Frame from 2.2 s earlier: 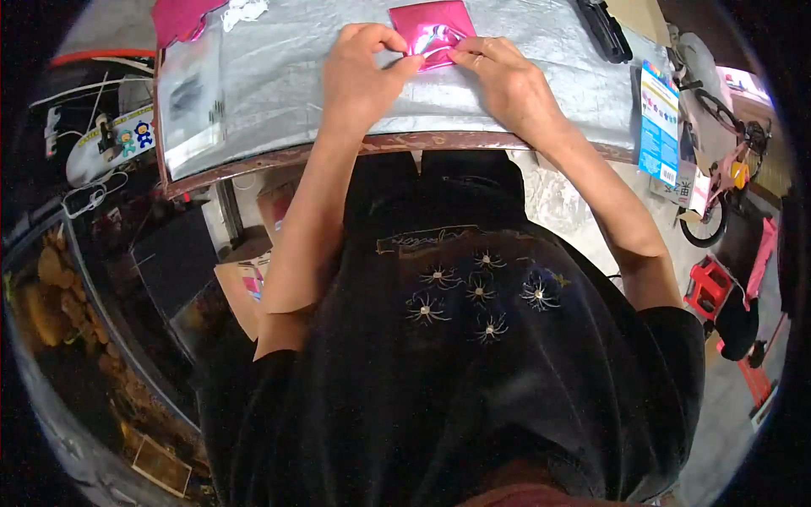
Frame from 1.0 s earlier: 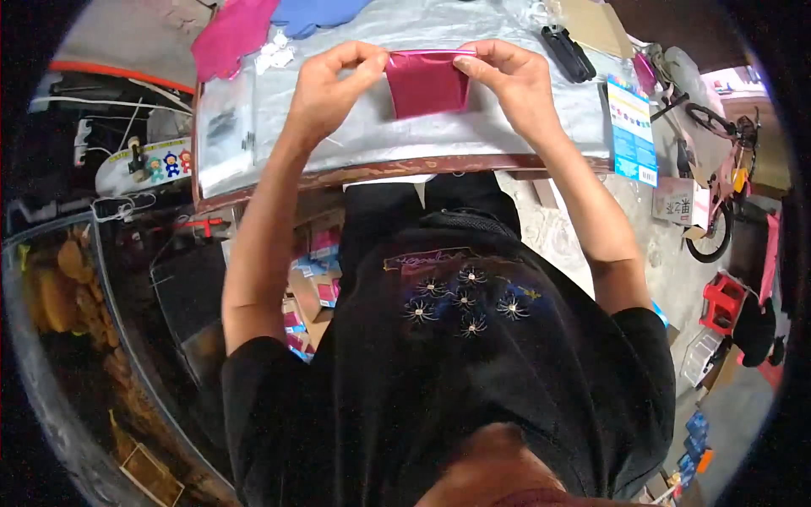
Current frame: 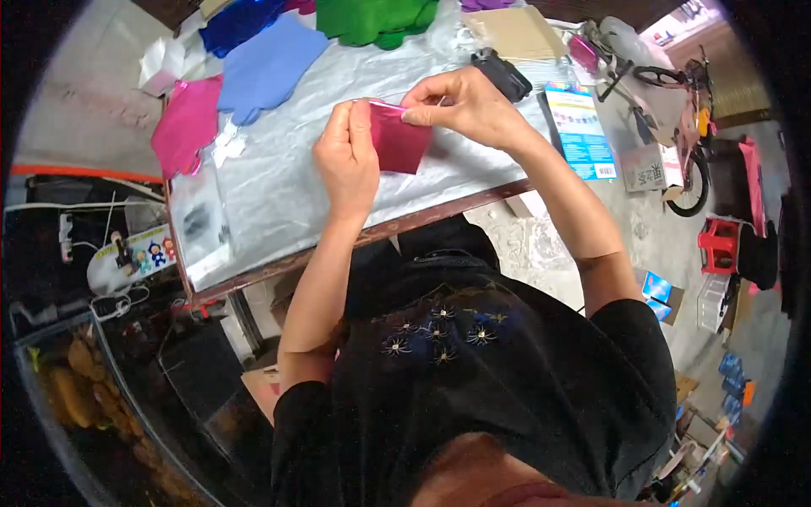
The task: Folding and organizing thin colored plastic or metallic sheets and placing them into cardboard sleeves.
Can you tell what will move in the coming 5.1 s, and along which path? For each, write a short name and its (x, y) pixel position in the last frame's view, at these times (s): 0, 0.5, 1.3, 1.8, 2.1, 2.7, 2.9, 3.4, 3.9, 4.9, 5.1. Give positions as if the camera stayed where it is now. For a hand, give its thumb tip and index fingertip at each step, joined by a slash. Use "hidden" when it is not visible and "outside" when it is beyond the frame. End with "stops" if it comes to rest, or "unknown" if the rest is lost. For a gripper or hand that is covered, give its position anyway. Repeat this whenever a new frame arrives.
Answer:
folded pink foil sheet: (398, 137) (550, 96) (613, 139) (606, 137) (512, 115) (365, 139) (365, 137) (367, 138) (369, 137) (356, 142) (360, 140)
cardboard backing card with blue flap: (520, 33) (520, 33) (515, 40) outside (407, 75) (357, 148) (358, 146) (363, 145) (365, 144) (353, 150) (357, 147)
left hand: (359, 102)/(369, 109) (514, 32)/(495, 22) (491, 40)/(473, 16) outside (370, 38)/(373, 30) (363, 163)/(349, 125) (370, 169)/(352, 126) (373, 170)/(356, 131) (374, 172)/(360, 131) (341, 184)/(313, 132) (372, 166)/(362, 126)
right hand: (407, 116)/(408, 115) (577, 107)/(575, 108) (632, 153)/(628, 148) (627, 151)/(623, 148) (543, 120)/(535, 119) (383, 131)/(393, 140) (382, 125)/(393, 135) (381, 117)/(396, 127) (390, 117)/(400, 118) (396, 160)/(367, 114) (396, 160)/(367, 113)

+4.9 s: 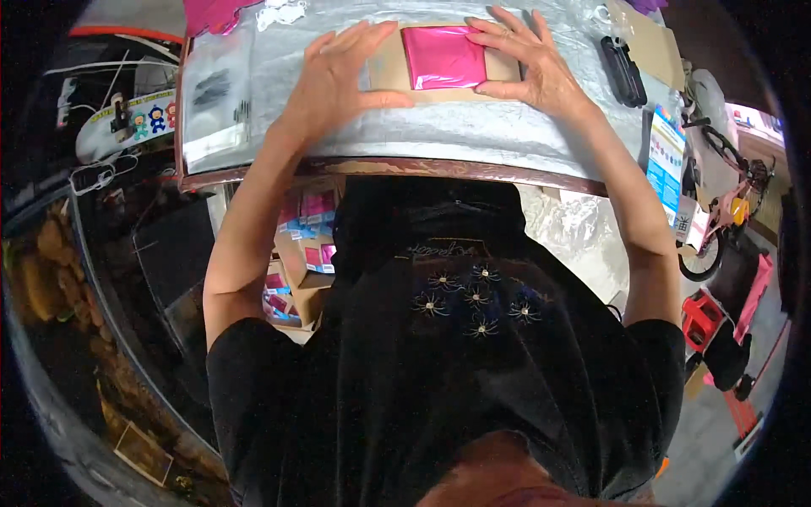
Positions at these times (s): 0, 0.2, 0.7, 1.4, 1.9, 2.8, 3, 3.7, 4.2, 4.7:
folded pink foil sheet: (444, 57) (451, 57) (455, 59) (457, 61) (458, 60) (465, 62) (458, 64) (446, 56) (455, 56) (457, 52)
left hand: (408, 96)/(397, 25) (453, 91)/(460, 43) (454, 92)/(463, 53) (456, 93)/(462, 55) (451, 81)/(473, 54) (456, 84)/(470, 53) (458, 85)/(467, 48) (433, 79)/(423, 19) (447, 84)/(433, 21) (256, 13)/(260, 4)
right hand: (482, 96)/(470, 33) (483, 97)/(472, 32) (480, 23)/(491, 29) (478, 28)/(484, 30) (480, 78)/(474, 24) (500, 70)/(494, 39) (491, 78)/(480, 38) (486, 76)/(481, 42) (489, 55)/(492, 68) (490, 55)/(489, 62)

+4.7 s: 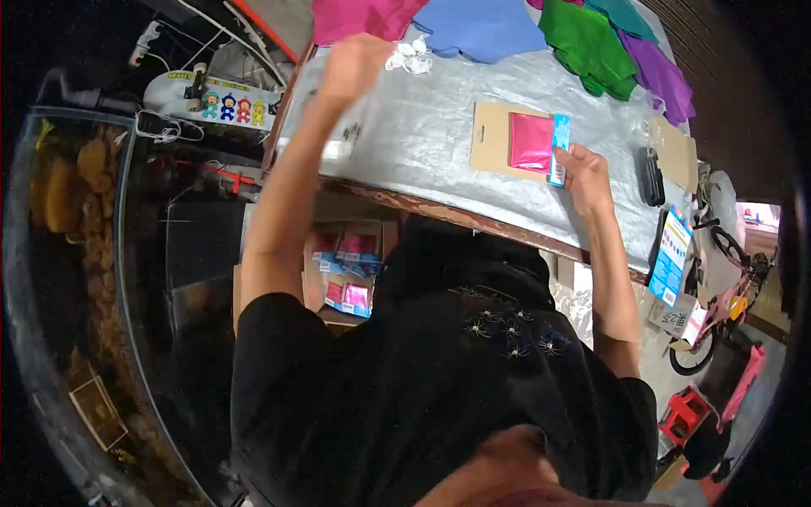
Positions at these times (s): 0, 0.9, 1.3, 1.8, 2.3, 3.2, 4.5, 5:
folded pink foil sheet: (531, 142) (537, 133) (539, 142) (551, 152) (565, 181) (563, 171) (607, 189) (590, 190)
cardboard backing card with blue flap: (517, 142) (520, 132) (518, 149) (535, 147) (549, 172) (543, 163) (587, 175) (574, 186)
clear plastic bag: hidden hidden hidden hidden hidden hidden (291, 74) (467, 121)
left hand: (388, 52)/(392, 45) (455, 56)/(453, 46) (528, 144)/(522, 108) (525, 150)/(518, 130) (544, 183)/(536, 170) unknown
right hand: (555, 149)/(552, 155) (565, 146)/(557, 142) (559, 155)/(548, 149) (575, 171)/(568, 165) (583, 198)/(577, 190) (583, 190)/(579, 180) (616, 218)/(618, 208) (606, 210)/(602, 201)

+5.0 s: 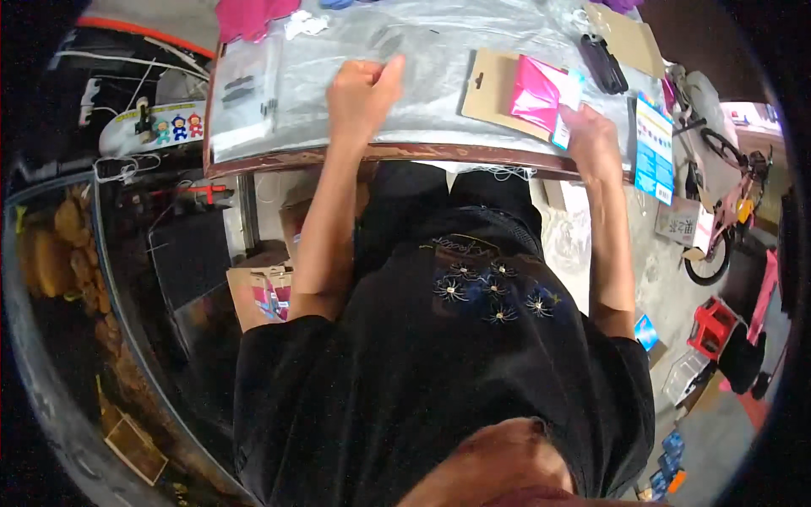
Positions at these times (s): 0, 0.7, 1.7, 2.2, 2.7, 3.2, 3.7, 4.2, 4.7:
folded pink foil sheet: (540, 95) (541, 82) (516, 87) (513, 92) (509, 76) (506, 86) (493, 93) (475, 87) (457, 77)
cardboard backing card with blue flap: (521, 95) (520, 85) (506, 92) (502, 99) (500, 81) (493, 89) (483, 92) (465, 86) (447, 78)
clear plastic bag: (378, 61) (397, 73) (389, 79) (386, 85) (391, 84) (395, 83) (395, 85) (391, 83) (378, 79)
left hand: (395, 66)/(375, 74) (455, 84)/(436, 69) (446, 87)/(431, 78) (439, 88)/(431, 82) (443, 93)/(434, 92) (446, 97)/(436, 101) (445, 97)/(436, 101) (442, 94)/(433, 97) (429, 90)/(421, 94)
right hand: (564, 112)/(557, 104) (565, 99)/(561, 93) (543, 86)/(541, 87) (539, 85)/(536, 89) (536, 72)/(532, 73) (533, 93)/(530, 95) (517, 99)/(519, 104) (498, 93)/(498, 97) (481, 79)/(483, 80)

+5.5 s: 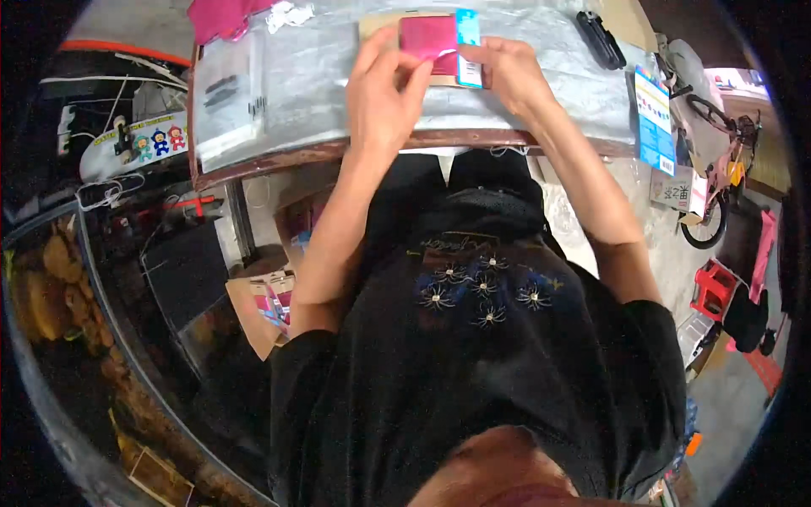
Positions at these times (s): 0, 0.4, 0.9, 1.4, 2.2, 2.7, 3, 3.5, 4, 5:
folded pink foil sheet: (430, 44) (467, 26) (469, 36) (454, 34) (446, 42) (429, 38) (440, 34) (460, 29) (449, 28) (469, 23)
cardboard backing card with blue flap: (418, 48) (440, 23) (445, 27) (432, 21) (422, 24) (413, 23) (424, 22) (447, 18) (438, 16) (456, 6)
clear plastic bag: (367, 53) (384, 20) (404, 16) (423, 13) (420, 22) (413, 23) (424, 22) (447, 18) (438, 16) (456, 6)
left hand: (423, 69)/(409, 74) (417, 69)/(420, 59) (441, 53)/(460, 35) (468, 79)/(459, 42) (458, 89)/(448, 66) (432, 74)/(421, 56) (442, 78)/(436, 60) (445, 81)/(456, 70) (435, 76)/(453, 74) (461, 84)/(468, 84)
right hand: (456, 56)/(455, 56) (503, 47)/(489, 42) (502, 57)/(501, 37) (534, 38)/(513, 22) (527, 47)/(516, 50) (510, 47)/(510, 55) (516, 48)/(519, 56) (534, 52)/(538, 62) (514, 58)/(508, 58) (526, 54)/(517, 49)

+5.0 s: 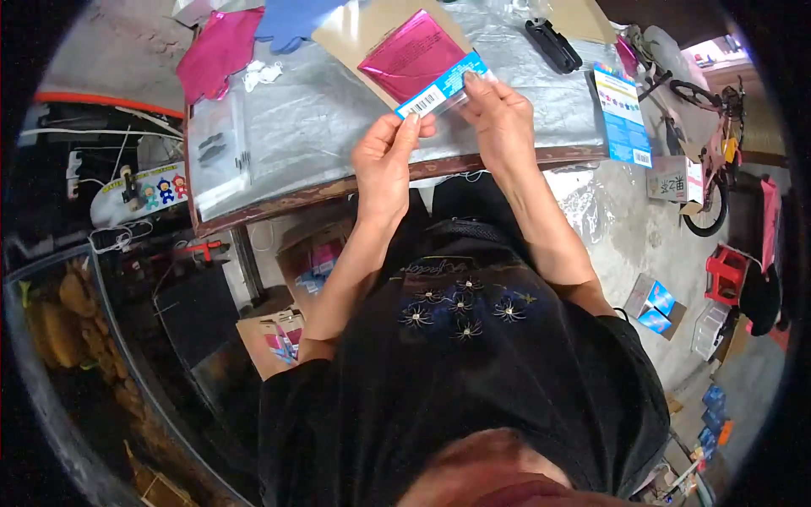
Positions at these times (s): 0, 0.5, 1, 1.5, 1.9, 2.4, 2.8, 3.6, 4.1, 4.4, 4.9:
folded pink foil sheet: (412, 58) (378, 53) (387, 52) (371, 56) (384, 52) (382, 52) (381, 52) (380, 54) (384, 52) (403, 52) (402, 48)
cardboard backing card with blue flap: (398, 44) (364, 44) (372, 44) (364, 46) (373, 43) (373, 43) (373, 44) (371, 45) (373, 41) (388, 41) (390, 41)
clear plastic bag: (398, 44) (364, 44) (372, 44) (364, 46) (373, 43) (373, 43) (373, 44) (371, 45) (373, 41) (388, 41) (390, 41)
left hand: (414, 119)/(422, 117) (389, 107)/(398, 105) (395, 107)/(405, 103) (384, 109)/(394, 103) (389, 108)/(399, 103) unknown
right hand: (470, 77)/(462, 73) (619, 236)/(597, 232) (655, 504)/(633, 466) (624, 495)/(610, 491) (630, 501)/(636, 456) (629, 487)/(627, 460) unknown

